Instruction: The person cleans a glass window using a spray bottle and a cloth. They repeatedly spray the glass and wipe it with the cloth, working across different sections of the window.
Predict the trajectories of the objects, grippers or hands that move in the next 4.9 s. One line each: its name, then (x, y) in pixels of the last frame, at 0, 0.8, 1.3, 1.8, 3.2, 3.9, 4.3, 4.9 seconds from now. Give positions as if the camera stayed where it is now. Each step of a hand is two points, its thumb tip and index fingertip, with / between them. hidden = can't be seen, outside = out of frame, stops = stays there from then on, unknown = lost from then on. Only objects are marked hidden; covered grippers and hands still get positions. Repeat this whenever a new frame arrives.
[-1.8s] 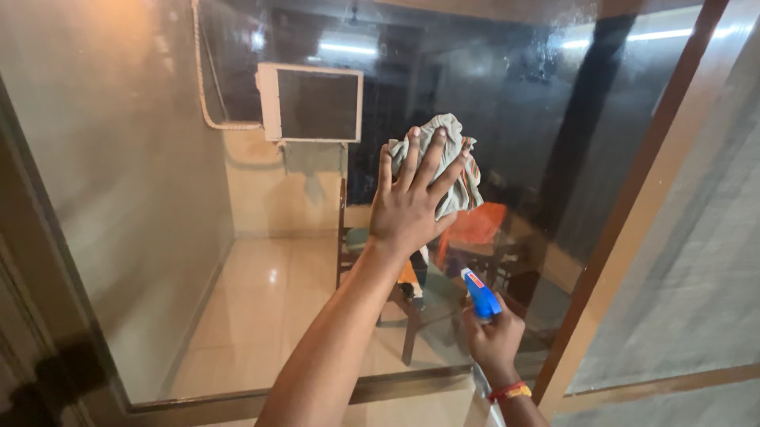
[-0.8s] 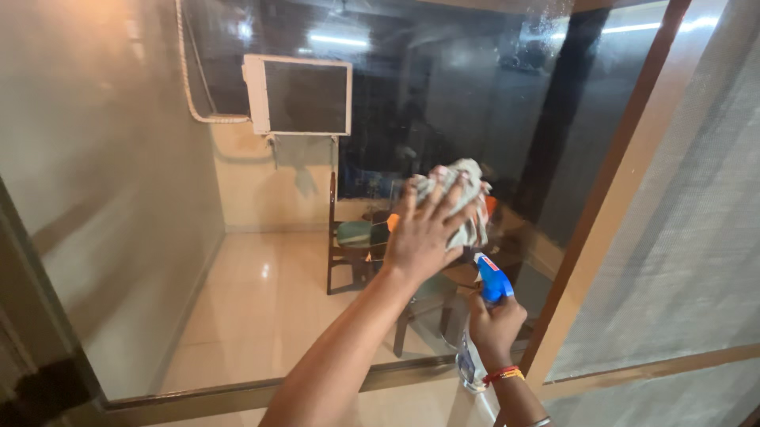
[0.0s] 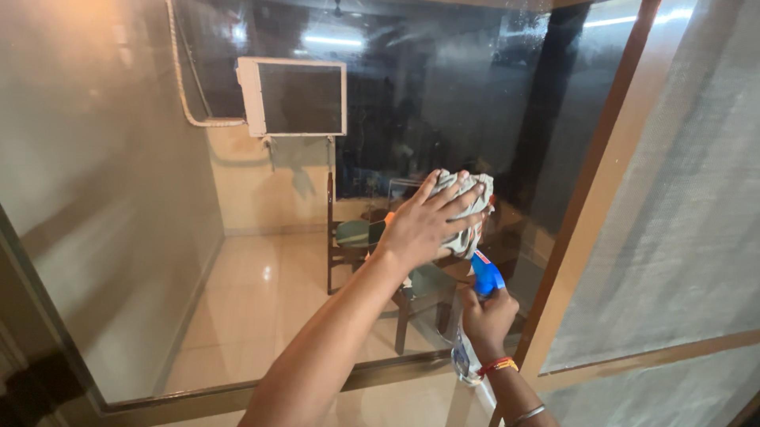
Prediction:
grey cleaning cloth: (458, 211) (462, 207) (432, 260) (418, 314) (440, 248) (428, 311) (394, 225) (400, 275)
left hand: (454, 242)/(488, 209) (470, 244)/(493, 201) (434, 284)/(458, 259) (415, 330)/(436, 314) (437, 268)/(467, 239) (431, 332)/(452, 304) (411, 266)/(419, 214) (413, 316)/(426, 273)
right hand: (469, 285)/(477, 285) (470, 287)/(482, 273) (475, 290)/(480, 280) (469, 293)/(477, 286) (471, 295)/(472, 286) (469, 290)/(471, 281) (457, 290)/(461, 282) (456, 292)/(462, 277)

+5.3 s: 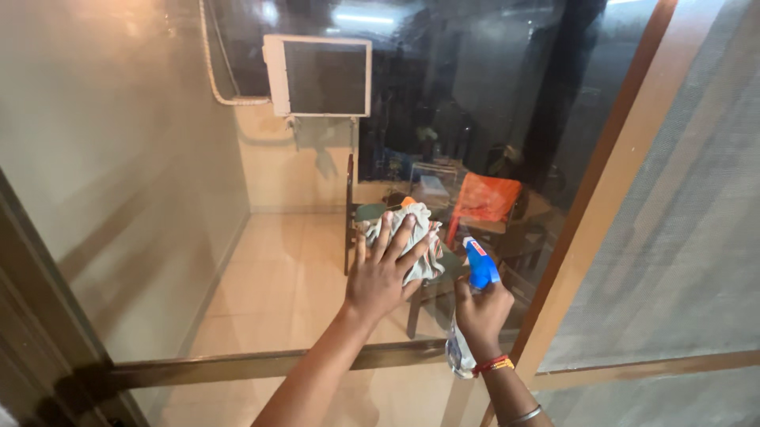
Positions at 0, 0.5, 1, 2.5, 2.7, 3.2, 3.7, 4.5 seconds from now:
grey cleaning cloth: (404, 242) (404, 247) (407, 249) (402, 256) (404, 255) (410, 252) (444, 195) (458, 261)
clear spray bottle with blue nozzle: (470, 311) (443, 370) (474, 349) (511, 298) stops
left hand: (419, 281)/(430, 236) (421, 284)/(429, 241) (428, 283)/(431, 240) (420, 290)/(432, 248) (421, 290)/(431, 248) (431, 285)/(437, 241) (467, 234)/(477, 182) (459, 297)/(477, 263)
right hand: (464, 278)/(471, 270) (433, 346)/(439, 334) (472, 315)/(476, 300) (551, 252)/(507, 253) (529, 254)/(509, 244) (489, 254)/(516, 242) (502, 261)/(518, 240) (499, 265)/(519, 242)

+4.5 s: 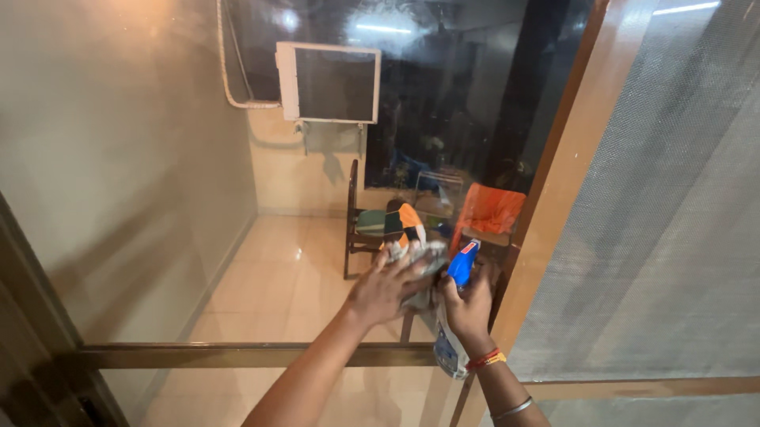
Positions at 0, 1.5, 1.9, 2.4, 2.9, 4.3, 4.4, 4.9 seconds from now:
grey cleaning cloth: (416, 273) (443, 243) (449, 234) (446, 181) (402, 117) (395, 121) (394, 122) (441, 169)
clear spray bottle with blue nozzle: (454, 312) (452, 323) (451, 323) (454, 324) (454, 324) (526, 275) (531, 280) (533, 290)
brown-framed sliding mesh screen door: (646, 240) (646, 240) (646, 240) (646, 240) (646, 240) (678, 261) stops
left hand: (415, 307)/(432, 276) (447, 273)/(468, 242) (449, 265)/(473, 231) (448, 229)/(470, 183) (428, 170)/(435, 103) (420, 168)/(426, 105) (419, 169)/(425, 106) (456, 210)/(471, 158)
right hand: (449, 278)/(470, 257) (443, 285)/(469, 268) (443, 285)/(470, 268) (444, 288)/(472, 271) (444, 291)/(466, 281) (516, 237)/(540, 220) (521, 244)/(542, 228) (522, 258)/(542, 242)

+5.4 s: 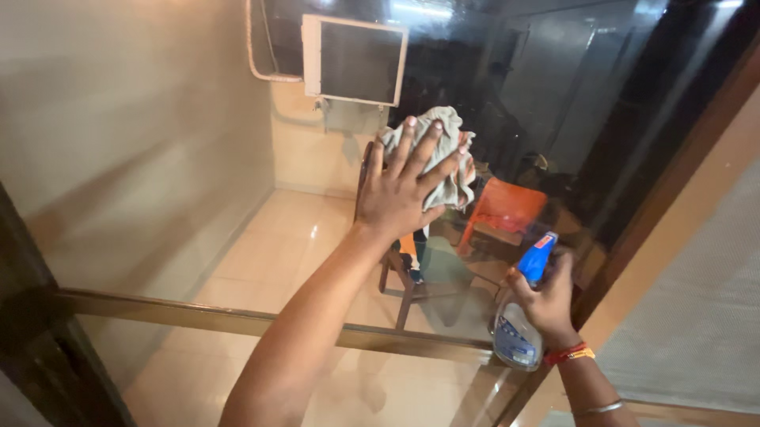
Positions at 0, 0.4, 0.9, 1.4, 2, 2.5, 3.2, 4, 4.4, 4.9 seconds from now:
grey cleaning cloth: (429, 158) (409, 153) (416, 164) (424, 169) (419, 170) (406, 160) stops
clear spray bottle with blue nozzle: (522, 305) (527, 302) (541, 306) (501, 276) (487, 282) (481, 278) (587, 279) (666, 314) (657, 288) (684, 195)
brown-framed sliding mesh screen door: (695, 291) (700, 289) (681, 318) (664, 311) stops
left hand: (443, 207)/(461, 151) (426, 205)/(443, 146) (433, 210)/(445, 154) (437, 215)/(449, 161) (436, 216)/(444, 158) (425, 205)/(435, 151) (418, 209)/(431, 149) stops
right hand: (513, 268)/(539, 252) (517, 270)/(544, 254) (534, 269)/(563, 254) (503, 231)/(528, 219) (471, 243)/(498, 235) (461, 251)/(485, 217) (618, 235)/(639, 213) (705, 300)/(718, 294) (692, 258)/(697, 230) (718, 130)/(735, 102)

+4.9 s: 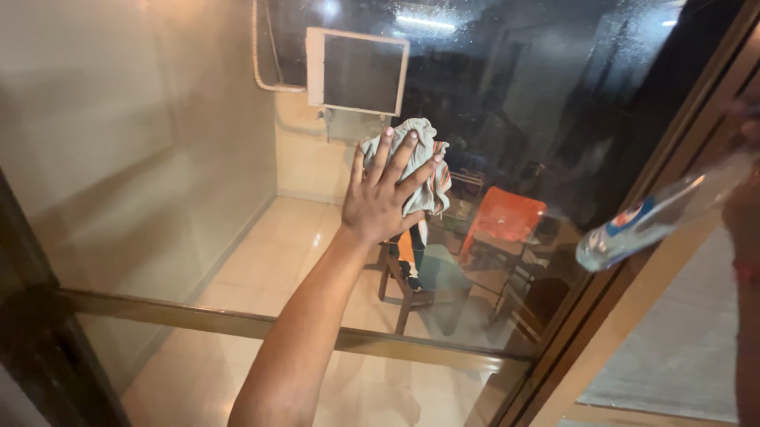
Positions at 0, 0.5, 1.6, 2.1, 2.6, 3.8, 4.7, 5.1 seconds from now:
grey cleaning cloth: (406, 167) (401, 168) (428, 104) outside hidden outside outside outside
clear spray bottle with blue nozzle: (677, 202) (654, 173) (568, 167) (563, 173) (562, 178) (561, 180) (558, 173) (564, 175)
left hand: (424, 215)/(439, 157) (424, 215)/(435, 158) (456, 156)/(465, 86) outside unknown
right hand: (708, 140)/(722, 114) (657, 112)/(675, 71) (588, 99)/(610, 83) (580, 110)/(589, 91) (580, 119)/(591, 103) (578, 126)/(585, 109) (590, 112)/(600, 98) (590, 119)/(589, 104)

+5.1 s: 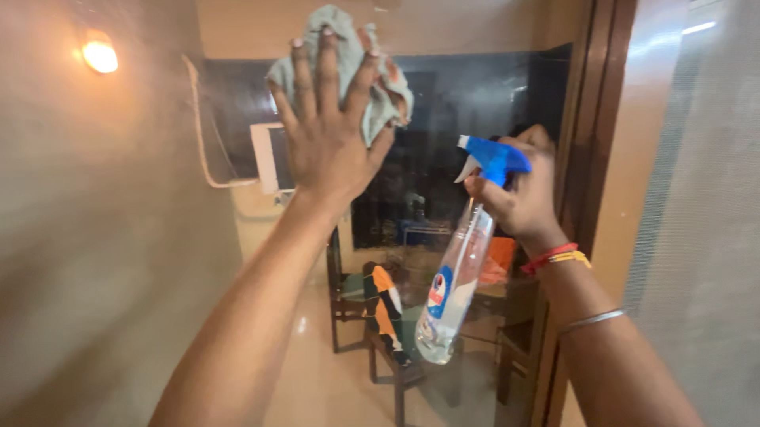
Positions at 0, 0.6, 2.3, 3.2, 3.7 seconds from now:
grey cleaning cloth: (342, 75) (403, 79) (358, 103) (359, 93) (368, 133)
left hand: (387, 130)/(367, 56) (438, 142)/(446, 67) (380, 127)/(353, 74) (399, 135)/(377, 67) (419, 168)/(393, 125)

